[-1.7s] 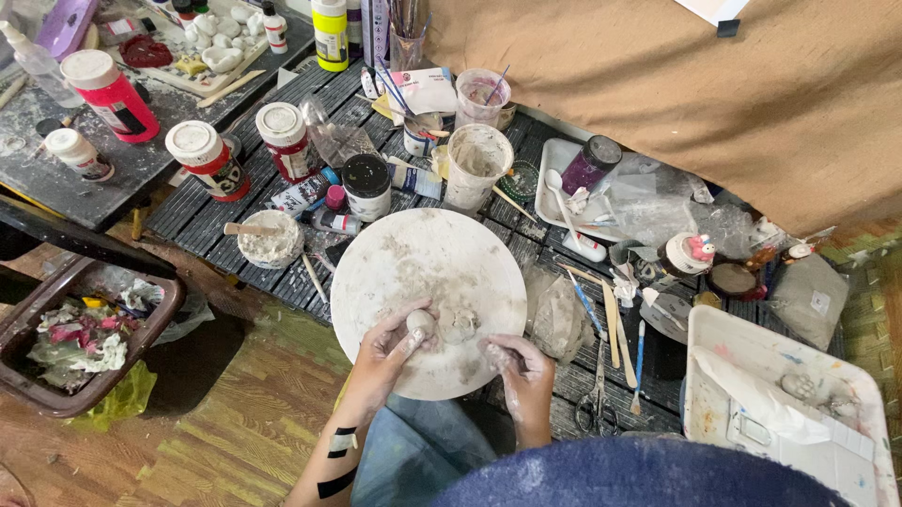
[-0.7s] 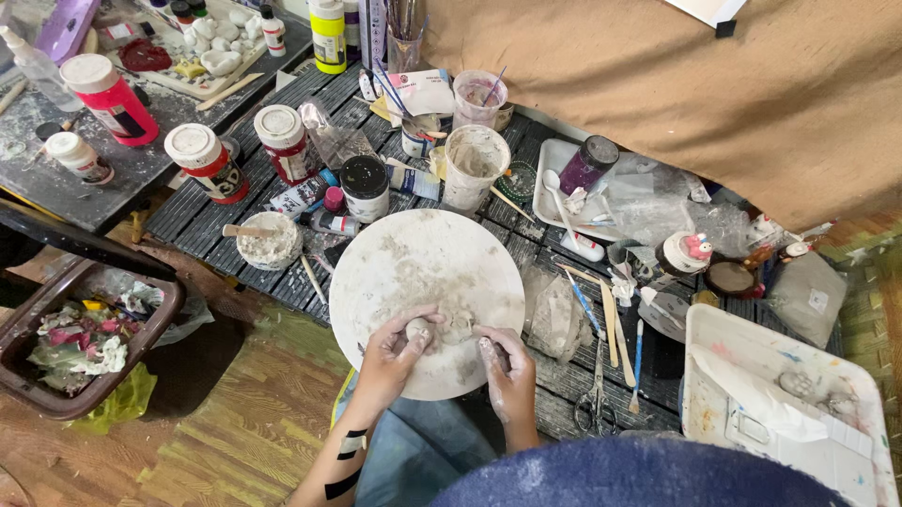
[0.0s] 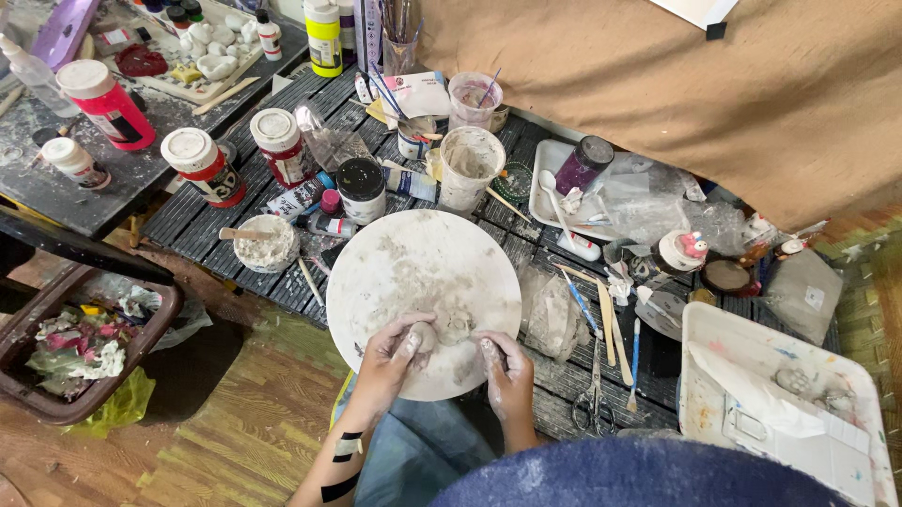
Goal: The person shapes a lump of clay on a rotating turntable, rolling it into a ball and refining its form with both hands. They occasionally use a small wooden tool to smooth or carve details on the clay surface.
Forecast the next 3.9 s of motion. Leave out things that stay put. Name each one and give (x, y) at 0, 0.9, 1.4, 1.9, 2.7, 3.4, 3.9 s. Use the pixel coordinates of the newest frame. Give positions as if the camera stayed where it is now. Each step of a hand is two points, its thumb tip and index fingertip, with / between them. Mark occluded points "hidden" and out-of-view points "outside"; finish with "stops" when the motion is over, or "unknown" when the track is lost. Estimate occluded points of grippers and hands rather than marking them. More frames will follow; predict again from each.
left hand: (423, 331)/(438, 314) (425, 337)/(432, 307) (418, 337)/(421, 311) (420, 351)/(422, 321) (430, 349)/(429, 311) (434, 357)/(434, 318) (417, 342)/(423, 309)
right hand: (484, 344)/(477, 337) (482, 342)/(479, 328) (486, 346)/(484, 339) (493, 348)/(489, 330) (481, 363)/(486, 354) (462, 343)/(462, 327) (465, 343)/(465, 337)

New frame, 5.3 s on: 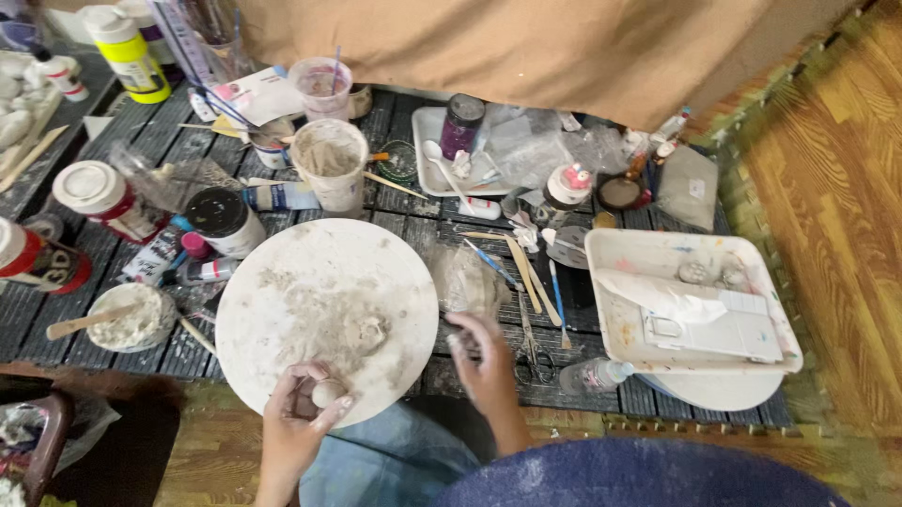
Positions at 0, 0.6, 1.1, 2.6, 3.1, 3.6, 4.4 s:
small gray clay ball: (327, 393) (340, 380) (348, 381) (339, 362) (351, 359) (362, 356) (360, 356)
wooden-handled loop sculpting tool: (197, 335) (197, 335) (197, 335) (149, 334) (412, 317) (447, 349) (434, 378)
left hand: (349, 399)/(328, 375) (356, 394)/(337, 367) (354, 400)/(335, 374) (148, 393)/(130, 387) (366, 401)/(351, 349) (353, 368)/(361, 335) (348, 368)/(359, 338)
right hand: (451, 336)/(451, 314) (481, 321)/(485, 304) (417, 351)/(414, 333) (414, 352)/(410, 335) (426, 339)/(431, 325) (430, 348)/(426, 343) (394, 374)/(390, 369)

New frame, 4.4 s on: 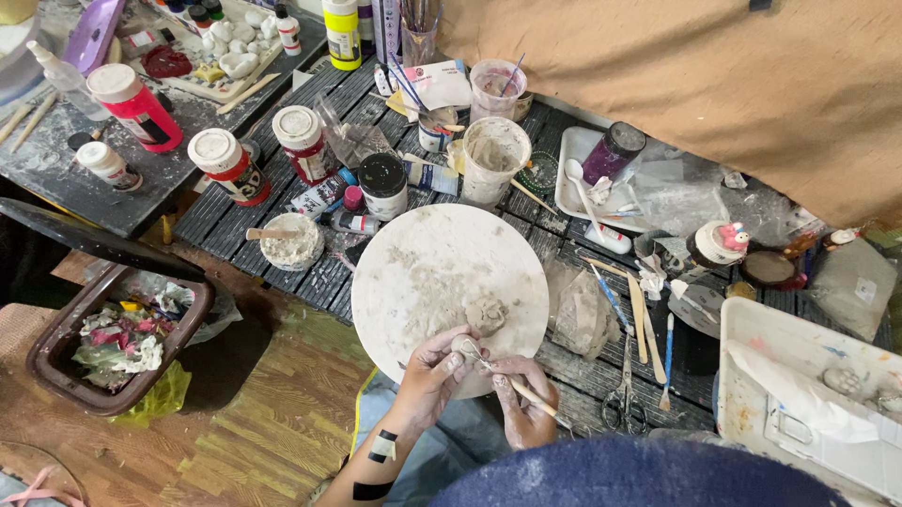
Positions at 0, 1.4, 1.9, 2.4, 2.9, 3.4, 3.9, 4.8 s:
small gray clay ball: (464, 348) (461, 351) (429, 334) (452, 345) (448, 343) (450, 347) stops
wooden-handled loop sculpting tool: (530, 396) (534, 395) (567, 388) (523, 380) (523, 382) (522, 384) (523, 388) (532, 380)
left hand: (458, 356)/(471, 332) (450, 352)/(471, 333) (414, 335)/(437, 317) (443, 353)/(454, 327) (437, 345)/(450, 323) (442, 351)/(452, 329) (437, 347)/(457, 333) (450, 357)/(454, 330)
right hand: (498, 378)/(495, 372) (502, 382)/(499, 374) (537, 372)/(531, 369) (495, 370)/(492, 358) (497, 372)/(493, 363) (491, 373)/(487, 364) (492, 378)/(487, 371) (506, 368)/(504, 356)

